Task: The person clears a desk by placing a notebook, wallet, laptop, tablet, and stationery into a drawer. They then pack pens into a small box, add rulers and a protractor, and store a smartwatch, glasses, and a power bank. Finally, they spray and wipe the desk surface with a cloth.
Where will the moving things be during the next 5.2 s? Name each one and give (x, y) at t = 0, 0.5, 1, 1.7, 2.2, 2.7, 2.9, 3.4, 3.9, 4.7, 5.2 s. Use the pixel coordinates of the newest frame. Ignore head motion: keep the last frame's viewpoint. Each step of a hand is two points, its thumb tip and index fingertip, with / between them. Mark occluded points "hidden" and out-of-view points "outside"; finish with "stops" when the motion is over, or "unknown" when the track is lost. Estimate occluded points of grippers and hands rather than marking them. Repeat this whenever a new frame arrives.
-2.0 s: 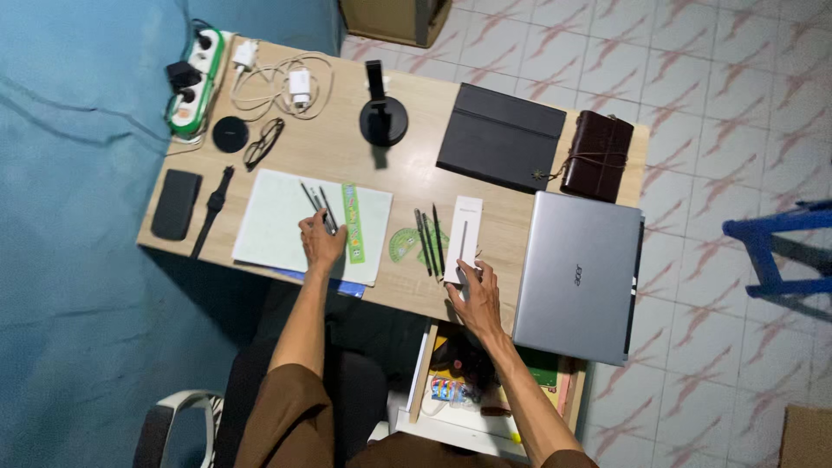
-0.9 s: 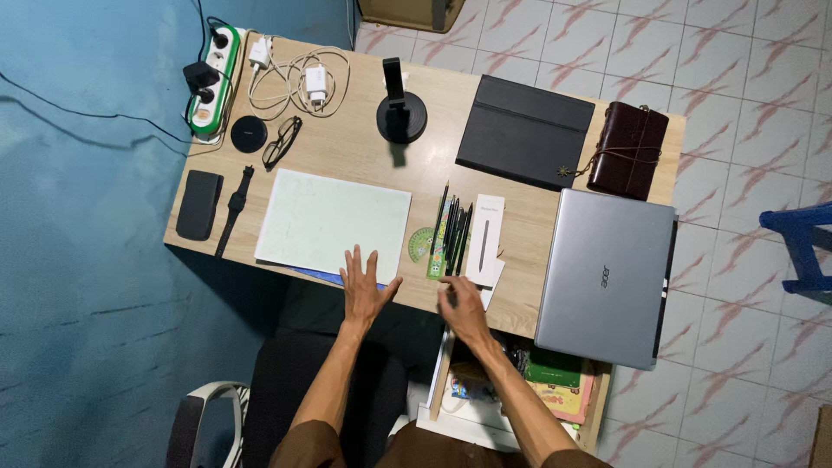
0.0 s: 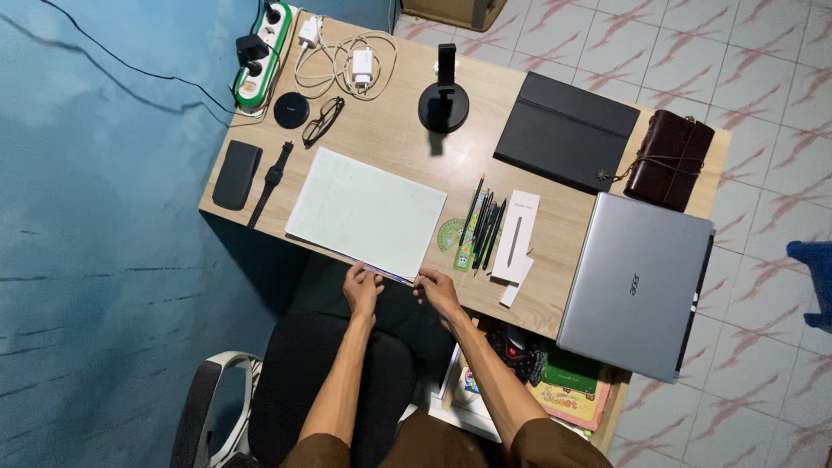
blue millimeter block graph pad: (365, 216) (365, 215) (371, 202) (423, 336) (469, 420) outside outside (586, 423) (575, 397) (591, 407) (591, 407)
left hand: (371, 272)/(360, 262) (333, 247)/(322, 241) (350, 229)/(333, 225) (307, 314)/(302, 298) (384, 384)/(353, 342) (439, 407)/(442, 391) (483, 393)/(486, 382) (524, 410)/(523, 378) (513, 385)/(520, 352) (625, 258)/(607, 230) (640, 196)/(610, 168)
right hand: (421, 279)/(415, 273) (417, 279)/(416, 269) (412, 254)/(414, 264) (492, 362)/(489, 338) (540, 427)/(529, 409) outside/(555, 460) outside (575, 441)/(573, 421) (568, 433)/(553, 433) (643, 325)/(657, 311) (641, 327)/(658, 312)

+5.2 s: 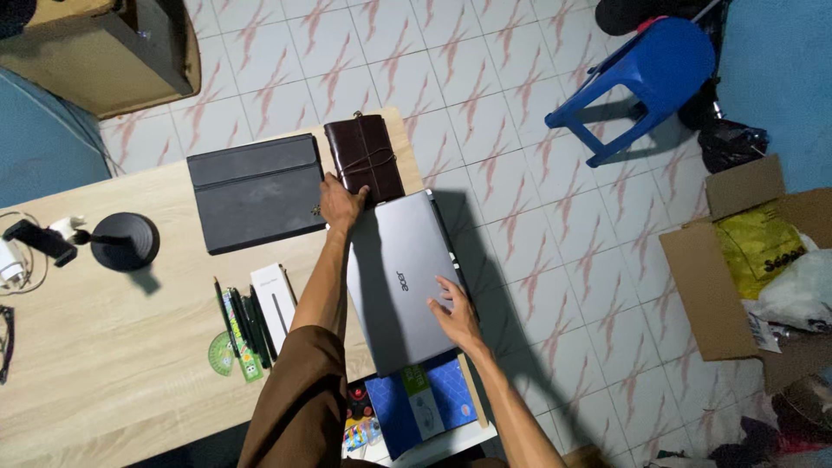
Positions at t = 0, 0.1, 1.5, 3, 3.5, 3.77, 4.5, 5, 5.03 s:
brown leather notebook: (364, 160) (364, 162) (432, 424) (431, 366) hidden hidden hidden hidden hidden
small desk drawer: (410, 409) (410, 409) (410, 409) (397, 417) (380, 407) (309, 427) stops
left hand: (368, 189)/(331, 179) (369, 192)/(338, 185) (398, 410)/(397, 398) (405, 415)/(401, 387) (376, 455)/(358, 430) outside outside outside outside
right hand: (429, 302)/(437, 278) (429, 303)/(436, 279) (463, 447)/(449, 434) (449, 442)/(429, 410) (428, 377)/(411, 356) (406, 375)/(384, 356) outside outside outside

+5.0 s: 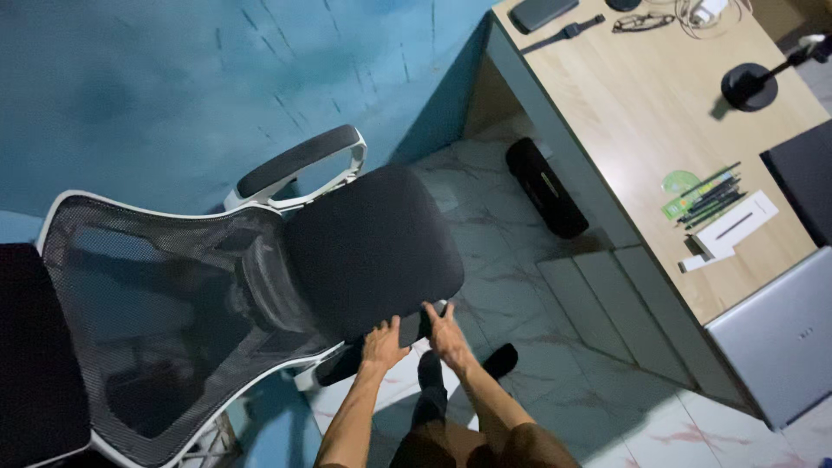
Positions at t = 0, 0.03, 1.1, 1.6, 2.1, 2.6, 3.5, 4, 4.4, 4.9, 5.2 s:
black office chair: (361, 257) (360, 258) (400, 218) stops
wide white desk drawer: hidden hidden (590, 133) (590, 133) (568, 117) (565, 120) (496, 160) (479, 161) stops
silver Acer laptop: (784, 338) (784, 338) (784, 338) (784, 338) (784, 338) (784, 338) (784, 338) (784, 338) (784, 338) (771, 343) (772, 352)
left hand: (408, 349)/(394, 320) (405, 350)/(391, 321) (531, 235)/(529, 212) (541, 230)/(547, 207) (537, 197)/(568, 183) (549, 200)/(572, 184) (480, 241)/(483, 240) (461, 242)/(470, 240) (605, 295)/(617, 269) (697, 327)/(682, 278) (718, 322)/(669, 298)
right hand: (435, 337)/(425, 300) (432, 339)/(422, 303) (587, 251)/(559, 258) (586, 255)/(572, 235) (585, 259)/(562, 238) (583, 263)/(568, 239) (499, 278)/(500, 268) (498, 271)/(512, 265) (671, 355)/(706, 383) (729, 363)/(778, 391) (736, 365)/(775, 393)

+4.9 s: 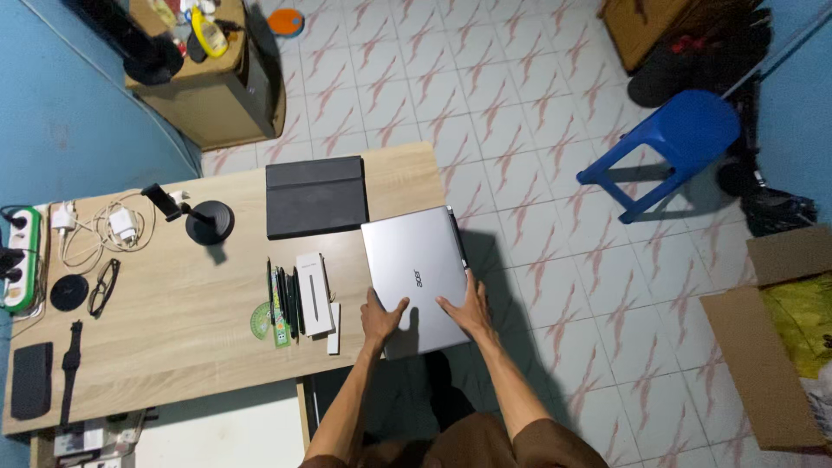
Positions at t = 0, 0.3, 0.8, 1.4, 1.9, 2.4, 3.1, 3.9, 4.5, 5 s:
silver Acer laptop: (419, 279) (424, 285) (385, 317) outside (199, 457) (232, 441) (237, 438) (247, 426) (245, 422) (240, 427)
left hand: (407, 301)/(368, 289) (404, 290)/(383, 304) (364, 332)/(352, 338) outside outside (248, 464)/outside outside (208, 448)/(192, 441) (205, 448)/(187, 431) (263, 346)/(245, 323)
right hand: (437, 301)/(471, 267) (438, 299)/(473, 267) (407, 323)/(434, 281) outside/(245, 423) (250, 447)/(256, 413) (279, 446)/(280, 411) outside/(264, 439) (310, 451)/(287, 419) (299, 451)/(286, 415) (287, 344)/(299, 313)

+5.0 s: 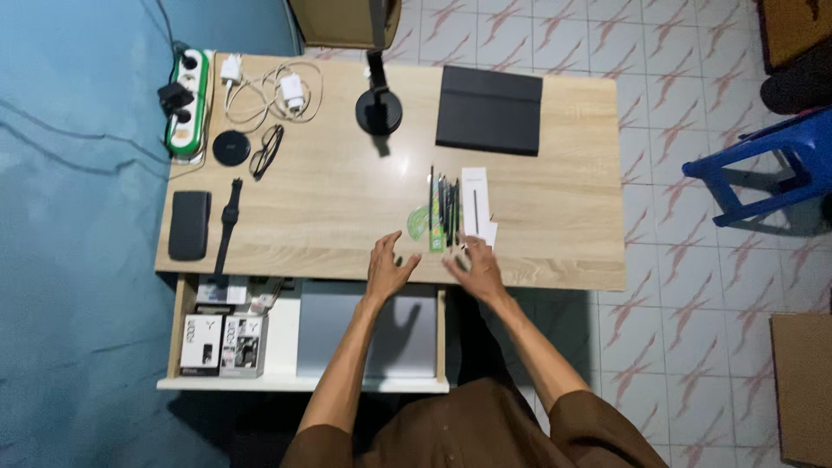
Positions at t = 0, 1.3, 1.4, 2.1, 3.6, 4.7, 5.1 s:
tablet in black case: (489, 110) (491, 122) (488, 126) (356, 303) (391, 326) stops
dark gray power bank: (190, 225) (190, 225) (190, 225) (190, 225) (190, 225) (206, 210) (205, 213)
left hand: (418, 258)/(398, 232) (440, 147)/(430, 144) (434, 156)/(424, 149) (310, 343)/(303, 321) (351, 362)/(336, 334) (235, 234)/(205, 220) (238, 236)/(193, 221)
right hand: (446, 261)/(460, 234) (544, 155)/(545, 154) (544, 170)/(545, 168) (424, 334)/(422, 327) (425, 341)/(422, 314) (303, 279)/(305, 250) (313, 276)/(319, 252)

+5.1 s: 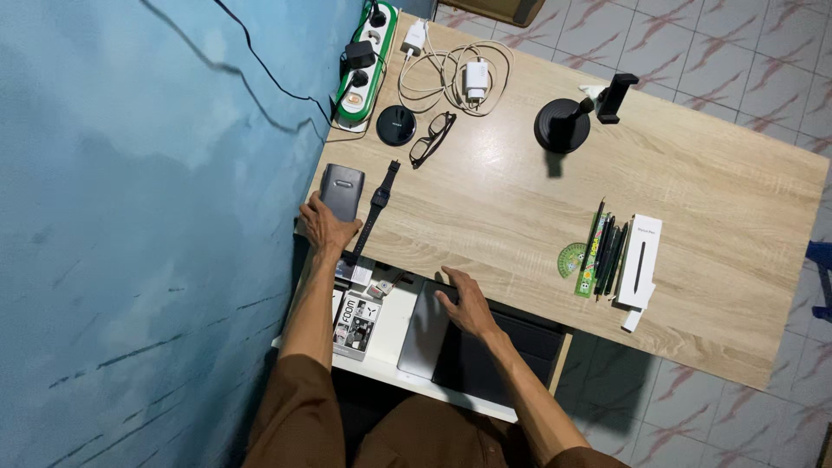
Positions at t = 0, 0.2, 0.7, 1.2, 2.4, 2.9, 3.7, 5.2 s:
dark gray power bank: (339, 196) (378, 243) (426, 343) (430, 347) (444, 350) stops
white stylus pen box: (640, 261) (640, 261) (640, 261) (640, 261) (548, 313) (573, 351) (559, 328) (558, 344)
left hand: (359, 224)/(317, 195) (393, 268)/(351, 234) (431, 363)/(398, 330) (429, 362)/(400, 329) (505, 274)/(514, 268) (559, 342)/(566, 311) (571, 339)/(566, 295) (555, 364)/(558, 314)
right hand: (437, 296)/(444, 268) (445, 295)/(451, 270) (491, 338)/(498, 314) (527, 347)/(534, 328) (547, 360)/(580, 332) (561, 376)/(583, 336) (535, 366)/(537, 321) (625, 341)/(623, 329)

